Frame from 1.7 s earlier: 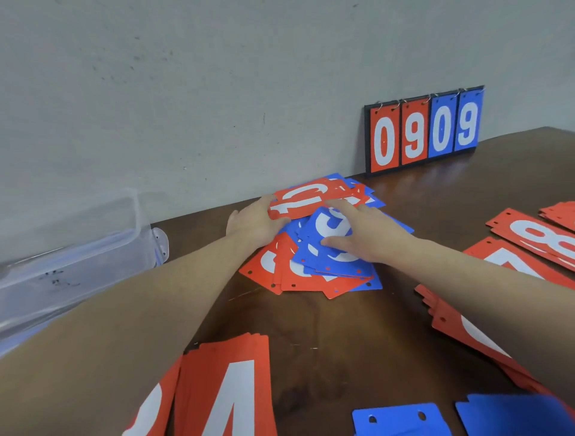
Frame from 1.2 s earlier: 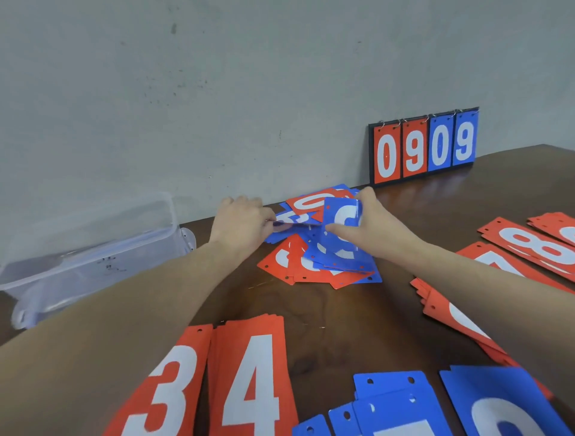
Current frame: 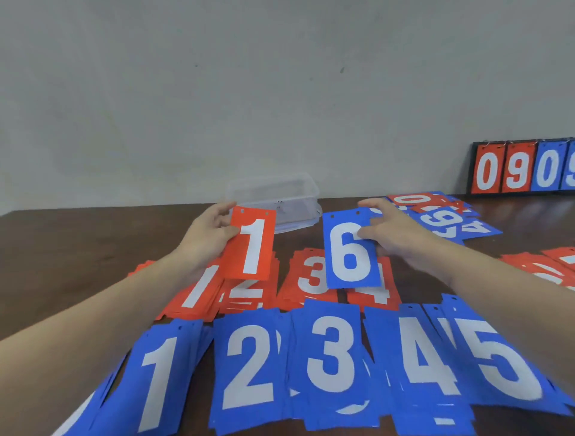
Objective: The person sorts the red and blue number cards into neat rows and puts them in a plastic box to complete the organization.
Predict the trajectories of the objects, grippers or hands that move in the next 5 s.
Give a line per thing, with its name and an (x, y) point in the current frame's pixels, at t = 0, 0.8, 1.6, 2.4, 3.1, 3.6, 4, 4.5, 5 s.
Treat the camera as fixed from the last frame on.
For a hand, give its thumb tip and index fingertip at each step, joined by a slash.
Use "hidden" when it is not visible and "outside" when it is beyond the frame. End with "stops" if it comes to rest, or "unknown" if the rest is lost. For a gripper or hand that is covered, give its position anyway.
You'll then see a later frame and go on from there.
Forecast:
red number 1 card: (249, 244) (206, 278) stops
blue number 6 card: (350, 249) (347, 271) (562, 353) (573, 372) stops
blue number 9 card: hidden (382, 209) (382, 209) (382, 209) (385, 209) (385, 206) (375, 204) (364, 222) (347, 249)
blue number 6 card: (440, 218) (440, 218) (440, 218) (440, 218) (436, 219) (438, 208) (444, 197) (451, 228) (435, 251)
left hand: (237, 228)/(239, 205) (219, 261)/(223, 237) (442, 274)/(452, 264) (403, 229)/(402, 218) (388, 212)/(377, 206) (381, 215)/(372, 205) (368, 205)/(361, 191) (348, 225)/(353, 214) (324, 230)/(321, 224)
right hand: (356, 233)/(356, 209) (346, 239)/(344, 231) outside (496, 237)/(494, 235) (420, 226)/(442, 207) (430, 221)/(441, 195) (451, 188)/(455, 205) (460, 209)/(451, 214) (437, 245)/(446, 226)

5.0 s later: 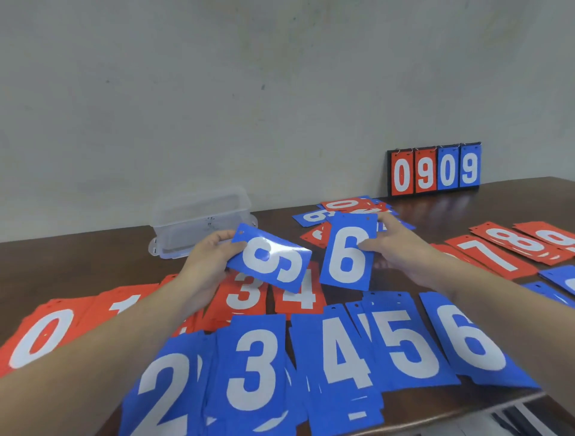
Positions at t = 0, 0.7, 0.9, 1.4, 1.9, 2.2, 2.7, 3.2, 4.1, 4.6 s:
blue number 9 card: (270, 259) (320, 264) (348, 273) (383, 273) (498, 256) outside outside stops
blue number 6 card: (350, 252) (443, 286) (470, 312) (462, 331) stops
left hand: (246, 242)/(244, 236) (292, 236)/(299, 226) (320, 250)/(328, 237) (361, 241)/(356, 232) (465, 225)/(464, 223) (565, 241)/(557, 237) outside (426, 232)/(430, 229) (317, 220)/(309, 211) (299, 221)/(295, 205)
right hand: (352, 246)/(360, 227) (440, 267)/(438, 250) (467, 293)/(462, 265) (471, 285)/(476, 265) outside outside outside (491, 236)/(485, 229) (359, 238)/(364, 219) (363, 237)/(357, 208)

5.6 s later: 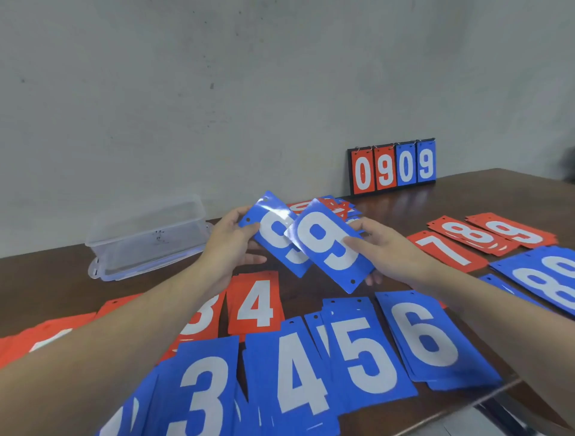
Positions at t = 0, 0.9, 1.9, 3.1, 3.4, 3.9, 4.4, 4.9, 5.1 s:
blue number 9 card: (277, 232) (339, 252) outside (556, 257) stops
blue number 6 card: (330, 244) (433, 323) (426, 326) stops
red number 5 card: hidden hidden (327, 234) (327, 234) (324, 232) (323, 222) (327, 235) (327, 246) (333, 246)
blue number 9 card: hidden hidden (281, 221) (281, 221) (287, 217) (275, 226) (259, 238) (258, 238) (257, 233)
left hand: (256, 224)/(261, 213) (320, 223)/(319, 215) (483, 219)/(484, 208) (291, 232)/(292, 224) (299, 227)/(292, 215) (278, 232)/(271, 227) (261, 246)/(248, 227) (260, 245)/(242, 225) (256, 243)/(245, 224)
right hand: (342, 235)/(343, 239) (413, 281)/(405, 274) outside (336, 234)/(337, 223) (322, 238)/(325, 220) (327, 235)/(322, 205) (334, 245)/(338, 204) (346, 237)/(341, 234) (346, 228)/(344, 225)

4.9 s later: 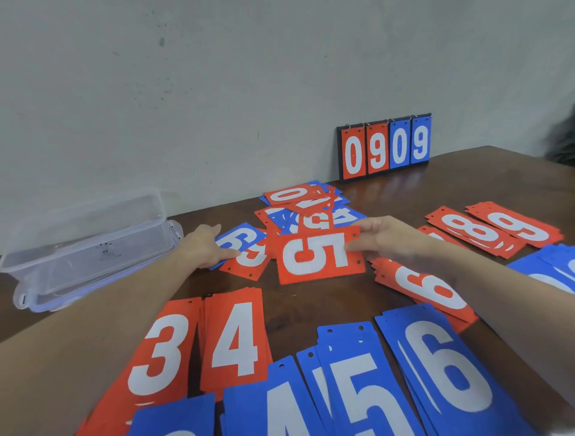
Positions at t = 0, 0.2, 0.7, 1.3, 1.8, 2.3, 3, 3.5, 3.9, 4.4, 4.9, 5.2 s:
red number 5 card: (320, 254) (326, 252) (349, 274) (330, 293) stops
blue number 9 card: (236, 240) (235, 234) (238, 218) (273, 223) (385, 248) (521, 240) outside stops
red number 6 card: (249, 259) (249, 259) (249, 259) (249, 259) (249, 259) (249, 259) (249, 259) (249, 259) (253, 239) (258, 227) (241, 231) (238, 233)
left hand: (238, 249)/(217, 224) (234, 247)/(219, 222) (243, 235)/(223, 202) (267, 235)/(265, 221) (369, 246)/(377, 222) (466, 217)/(457, 199) (404, 217)/(406, 212) (277, 237)/(281, 229) (271, 240)/(267, 223) (273, 226)/(268, 214) (244, 242)/(236, 215) (228, 245)/(227, 216)
right hand: (343, 245)/(336, 240) (343, 232)/(339, 227) (334, 236)/(329, 231) (330, 218)/(318, 222) (406, 226)/(406, 206) (560, 241)/(559, 231) outside (374, 243)/(360, 239) (321, 240)/(313, 222) (322, 227)/(315, 225) (337, 213)/(330, 216) (329, 221)/(328, 214)

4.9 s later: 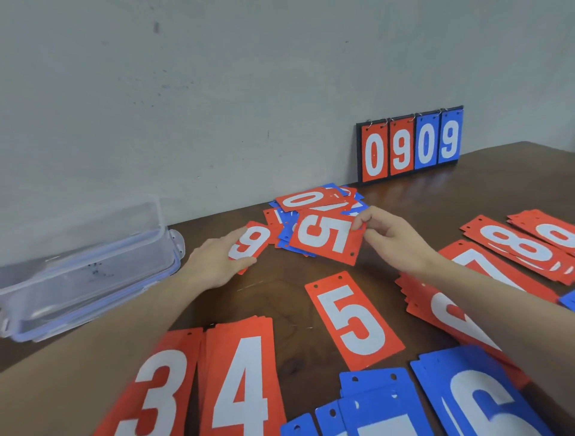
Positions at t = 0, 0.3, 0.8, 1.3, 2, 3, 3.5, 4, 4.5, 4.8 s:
red number 6 card: (249, 245) (246, 248) (240, 243) (236, 256) (238, 263) (456, 295) (461, 306) (446, 301) stops
red number 5 card: (326, 236) (325, 247) (381, 286) (381, 301) (342, 316) stops
left hand: (253, 257)/(244, 225) (235, 262)/(233, 228) (236, 269)/(220, 222) (233, 272)/(192, 228) (215, 265)/(210, 251) (423, 263)/(420, 252) (456, 299)/(448, 286) (399, 265)/(402, 255) (300, 232)/(281, 226) (301, 236)/(287, 219)
right hand: (360, 227)/(352, 231) (351, 238)/(350, 230) (396, 238)/(385, 235) (390, 273)/(390, 265) (333, 278)/(342, 253) (547, 285)/(544, 279) (539, 278)/(533, 273) (468, 256)/(460, 254) (358, 219)/(350, 214) (326, 208)/(317, 190)

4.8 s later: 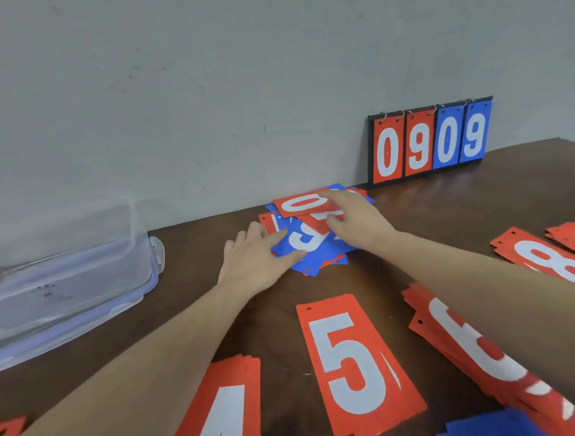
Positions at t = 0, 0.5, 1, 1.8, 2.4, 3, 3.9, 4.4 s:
blue number 6 card: (304, 241) (286, 253) (286, 251) (214, 265) (230, 357) outside hidden hidden
red number 0 card: (304, 203) (318, 221) (315, 218) (288, 266) (442, 376) outside outside outside
left hand: (301, 248)/(285, 226) (283, 257)/(271, 245) (268, 259)/(265, 227) (174, 252)/(167, 240) (168, 308)/(172, 289) (488, 409)/(492, 385) outside outside
right hand: (332, 215)/(322, 193) (321, 228)/(338, 225) (316, 234)/(326, 191) (267, 239)/(296, 213) (428, 324)/(414, 294) outside (149, 411)/(156, 366) outside

